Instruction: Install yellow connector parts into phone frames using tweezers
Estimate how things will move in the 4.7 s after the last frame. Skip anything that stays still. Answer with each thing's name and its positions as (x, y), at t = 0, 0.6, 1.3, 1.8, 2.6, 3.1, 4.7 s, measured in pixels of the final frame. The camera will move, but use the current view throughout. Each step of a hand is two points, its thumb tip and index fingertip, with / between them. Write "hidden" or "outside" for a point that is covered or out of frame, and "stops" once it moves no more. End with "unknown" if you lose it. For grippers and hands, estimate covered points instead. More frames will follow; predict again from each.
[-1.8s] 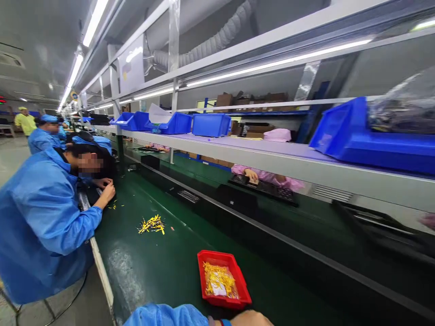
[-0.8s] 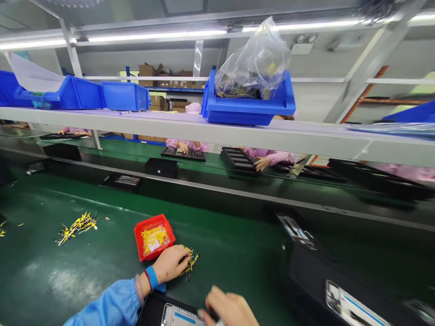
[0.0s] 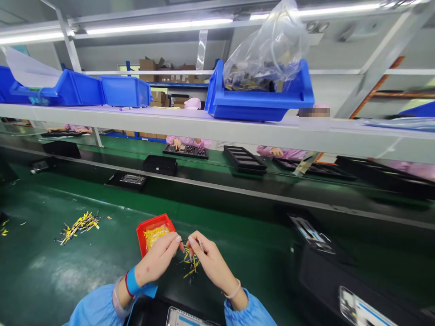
silver tweezers: (201, 245) (194, 257) (193, 245) (183, 224) (185, 233) (201, 234) (226, 317)
small connector strip with yellow tab: (184, 243) (185, 236) (164, 224) (168, 226) (169, 227) (179, 225) hidden
left hand: (182, 236)/(183, 253) (180, 236)/(182, 245) (160, 223)/(165, 227) (157, 223)/(159, 228) (156, 228)/(166, 225) (168, 226)/(170, 228) outside
right hand: (189, 237)/(187, 250) (190, 240)/(187, 243) (186, 236)/(181, 236) (174, 224)/(168, 229) (172, 229)/(174, 235) (185, 229)/(184, 235) (228, 315)/(220, 321)

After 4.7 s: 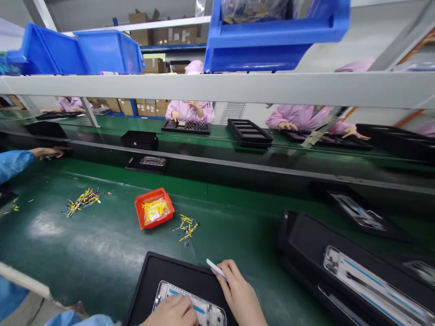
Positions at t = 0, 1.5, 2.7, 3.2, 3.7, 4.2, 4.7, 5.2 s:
silver tweezers: (217, 270) (229, 272) (229, 279) (227, 285) (227, 284) (260, 287) (226, 279) (225, 280)
small connector strip with yellow tab: hidden (201, 283) (203, 281) (201, 280) (202, 279) (202, 279) (193, 270) (199, 279)
left hand: (190, 318)/(191, 321) (189, 286)/(197, 289) (188, 288)/(196, 291) (196, 285)/(196, 292) (197, 285)/(196, 292) (202, 299)/(199, 291) (187, 284)/(193, 286) (187, 277)/(191, 287)
right hand: (218, 269)/(212, 273) (227, 268)/(220, 272) (217, 280)/(218, 282) (216, 284)/(213, 286) (216, 284)/(214, 286) (234, 279)/(234, 280) (215, 281)/(215, 275) (213, 279)/(214, 276)

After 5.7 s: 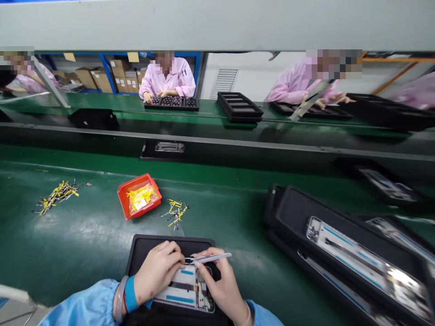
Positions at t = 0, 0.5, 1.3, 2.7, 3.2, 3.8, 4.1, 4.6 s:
silver tweezers: (211, 258) (211, 263) (207, 263) (209, 264) (212, 263) (217, 266) (213, 269) (213, 270)
left hand: (180, 259)/(182, 268) (181, 260)/(182, 267) (180, 277)/(183, 269) (183, 272)/(184, 270) (181, 269)/(183, 270) (180, 266)/(182, 266) stops
right hand: (199, 259)/(201, 257) (198, 263)/(198, 263) (197, 262)/(195, 262) (198, 264)/(198, 264) (201, 264)/(201, 261) (204, 266)/(203, 264) (204, 268)/(204, 270) (203, 268)/(201, 270)

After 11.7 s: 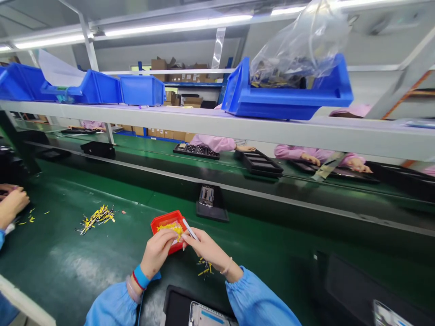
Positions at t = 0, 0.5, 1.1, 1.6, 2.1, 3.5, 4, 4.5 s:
silver tweezers: (190, 230) (179, 239) (181, 239) (185, 237) (185, 239) (185, 217) (250, 272) (277, 310)
small connector strip with yellow tab: (180, 235) hidden hidden hidden hidden (161, 224) (202, 272) (228, 298)
left hand: (172, 236)/(179, 237) (168, 235)/(177, 235) (170, 240)/(176, 238) (161, 233)/(166, 232) (168, 238)/(175, 231) (162, 224)/(162, 227) (206, 270)/(201, 270) (237, 302)/(226, 301)
right hand: (180, 232)/(184, 243) (177, 244)/(172, 244) (176, 243)/(178, 248) (180, 239)/(182, 243) (179, 239)/(180, 246) (177, 217)/(177, 224) (237, 250)/(230, 276) (246, 299)/(241, 312)

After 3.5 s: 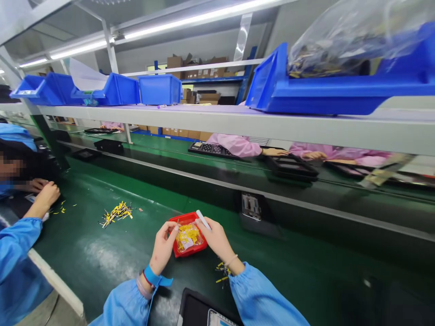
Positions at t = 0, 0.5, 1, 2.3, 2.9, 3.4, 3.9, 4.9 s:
silver tweezers: (203, 221) (283, 293) outside outside outside outside outside outside
small connector strip with yellow tab: (179, 225) (225, 283) (255, 318) outside outside outside outside outside
left hand: (180, 226)/(179, 228) (229, 283)/(223, 280) outside/(252, 320) outside outside outside outside outside
right hand: (195, 220)/(194, 227) (267, 266)/(257, 293) (279, 324)/outside outside outside outside outside outside

